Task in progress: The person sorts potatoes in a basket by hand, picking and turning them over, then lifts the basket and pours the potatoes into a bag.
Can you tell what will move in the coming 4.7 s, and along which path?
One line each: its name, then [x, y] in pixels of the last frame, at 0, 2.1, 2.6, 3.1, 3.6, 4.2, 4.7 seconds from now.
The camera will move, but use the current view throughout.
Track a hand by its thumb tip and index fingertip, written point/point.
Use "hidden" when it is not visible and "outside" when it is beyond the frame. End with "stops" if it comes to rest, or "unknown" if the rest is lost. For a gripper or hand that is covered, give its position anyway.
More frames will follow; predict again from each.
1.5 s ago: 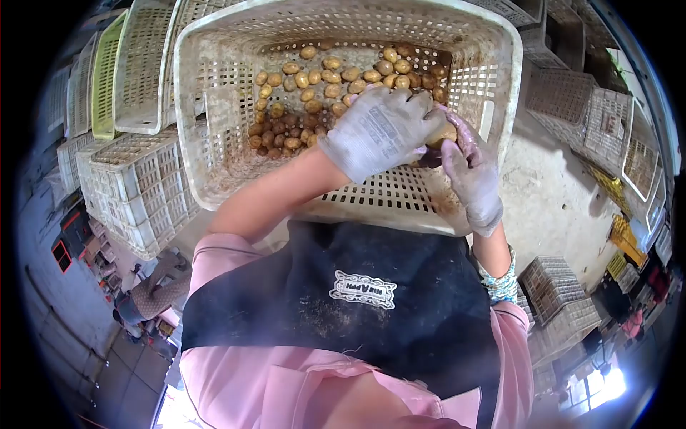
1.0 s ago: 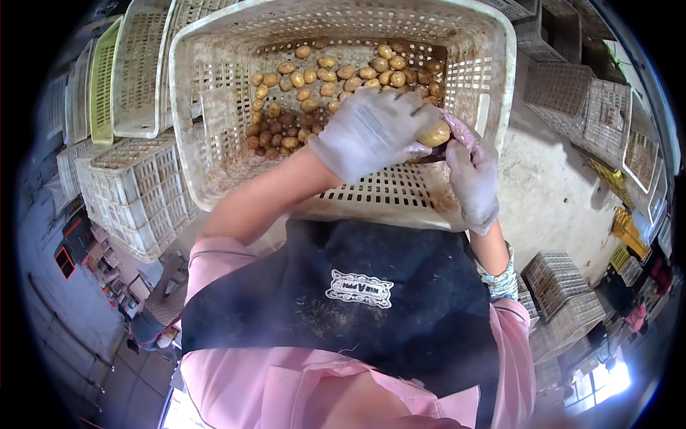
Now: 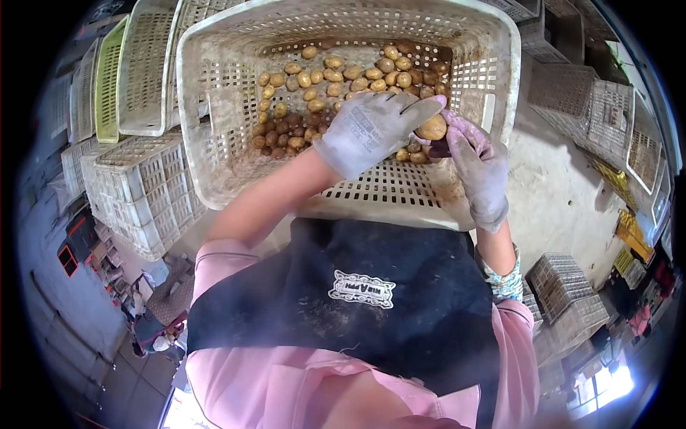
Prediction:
white perforated plastic basket: [350, 110] [345, 119] [354, 103] [354, 103] [354, 103] [354, 103] [344, 97]
yellow potato: hidden hidden [393, 95] [419, 121] [459, 166] hidden hidden
left hand: [405, 135]/[439, 100] [332, 83]/[343, 71] [387, 91]/[400, 92] [464, 150]/[462, 113] [329, 87]/[327, 90] [316, 101]/[321, 110] [365, 93]/[376, 94]
right hand: [448, 131]/[443, 113] [470, 166]/[456, 136] [442, 152]/[444, 115] [418, 158]/[421, 132] [458, 194]/[429, 154] [661, 249]/[663, 235] [502, 144]/[523, 113]

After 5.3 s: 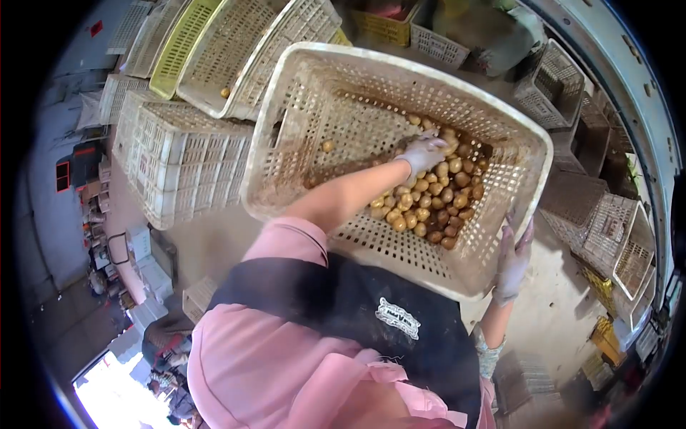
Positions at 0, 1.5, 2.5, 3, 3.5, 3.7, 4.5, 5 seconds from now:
left hand: [442, 157]/[439, 145] [505, 192]/[506, 192] [324, 138]/[315, 138] [346, 178]/[338, 185] [453, 227]/[453, 230] [372, 169]/[376, 162] [391, 175]/[408, 161] [396, 163]/[397, 147]
right hand: [510, 228]/[526, 211] [501, 232]/[537, 206] [607, 273]/[611, 262] [513, 221]/[527, 200] [509, 217]/[517, 200] [511, 218]/[518, 201] [510, 218]/[512, 203] [509, 217]/[511, 203]

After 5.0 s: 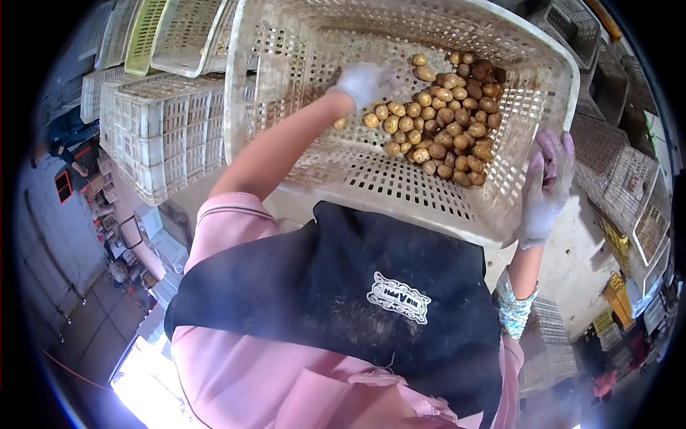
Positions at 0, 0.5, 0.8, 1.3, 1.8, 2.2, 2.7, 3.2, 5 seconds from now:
yellow potato: hidden [445, 114] hidden hidden hidden [469, 150] [479, 146] [515, 143] [542, 149]
left hand: [399, 92]/[399, 74] [439, 129]/[447, 101] [469, 174]/[488, 134] [533, 184]/[535, 150] [507, 108]/[516, 74] [450, 72]/[453, 52] [459, 148]/[466, 139] [391, 104]/[410, 95] [389, 112]/[404, 102]
right hand: [539, 154]/[541, 137] [527, 155]/[534, 132] [484, 137]/[490, 106] [476, 147]/[466, 124] [491, 132]/[460, 118] [503, 132]/[457, 116] [513, 131]/[469, 113] [543, 142]/[514, 117] [546, 173]/[563, 139]

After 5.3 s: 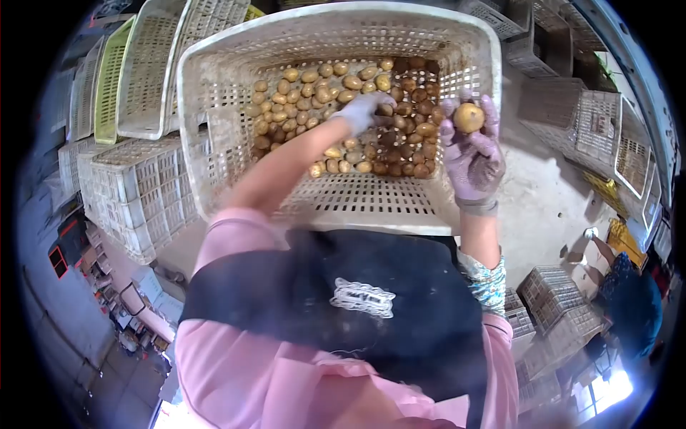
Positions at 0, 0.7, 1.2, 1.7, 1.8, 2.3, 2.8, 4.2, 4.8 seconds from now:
white perforated plastic basket: [343, 118] [343, 118] [343, 118] [343, 118] [343, 118] [343, 118] [332, 122] [338, 108] [367, 117]
yellow potato: [468, 118] [453, 150] [453, 165] hidden hidden hidden hidden hidden hidden
brown potato: hidden [420, 130] [428, 148] [543, 214] hidden hidden hidden hidden hidden
left hand: [392, 107]/[394, 100] [414, 110]/[425, 131] [436, 168]/[423, 131] [325, 141]/[321, 117] [290, 129]/[284, 110] [204, 142]/[180, 128] [201, 137]/[202, 123] [218, 122]/[215, 107] [399, 64]/[401, 50]
right hand: [478, 140]/[484, 99] [432, 150]/[443, 113] [424, 159]/[430, 121] [565, 205]/[561, 202] [610, 231]/[608, 228] [491, 144]/[485, 139] [462, 155]/[460, 150] [625, 233]/[621, 211] [516, 136]/[527, 116]

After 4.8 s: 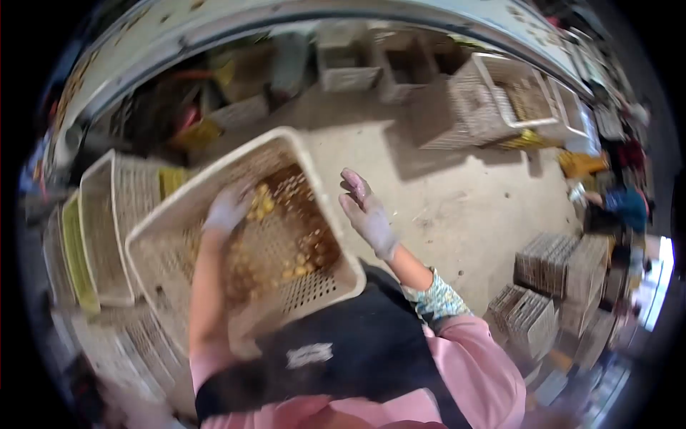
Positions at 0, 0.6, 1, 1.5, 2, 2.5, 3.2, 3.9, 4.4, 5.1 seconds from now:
white perforated plastic basket: [252, 245] [237, 248] [233, 248] [233, 250] [229, 255] [205, 277] [214, 270] [247, 249] stops
brown potato: hidden hidden hidden [278, 199] [231, 230] [242, 262] hidden hidden hidden hidden
small potato: hidden hidden hidden hidden hidden hidden hidden [216, 270] [239, 288] [285, 278]
left hand: [252, 195]/[252, 181] [319, 261]/[321, 255] [267, 278]/[269, 271] [277, 203]/[280, 192] [236, 240]/[248, 221] [232, 255]/[238, 246] [136, 295]/[135, 287] [222, 281]/[214, 263] [240, 302]/[226, 278] [238, 268]/[236, 257]
right hand: [348, 197]/[355, 171] [317, 211]/[321, 178] [315, 211]/[325, 179] [317, 208]/[328, 181] [313, 210]/[326, 182] [232, 280]/[229, 247] [292, 248]/[292, 249] [271, 261]/[270, 249] [247, 281]/[246, 272] [281, 280]/[277, 263]

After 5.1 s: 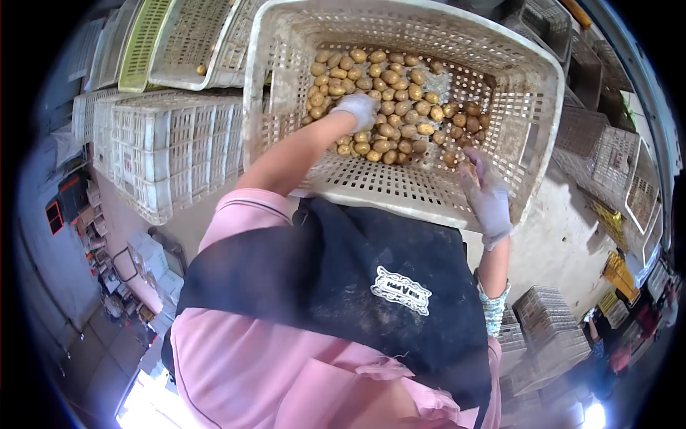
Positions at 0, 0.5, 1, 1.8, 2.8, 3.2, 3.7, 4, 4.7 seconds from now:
left hand: [373, 119]/[374, 107] [458, 178]/[456, 142] [465, 172]/[463, 151] [328, 81]/[333, 70] [354, 75]/[362, 72] [346, 92]/[339, 90] [355, 115]/[352, 104] [325, 68]/[332, 41] [264, 94]/[261, 87]
right hand: [464, 170]/[468, 151] [451, 170]/[471, 128] [456, 181]/[473, 149] [576, 179]/[596, 170] [537, 156]/[556, 138] [536, 157]/[555, 137] [537, 158]/[555, 139] [553, 162]/[557, 145] [523, 168]/[515, 154]

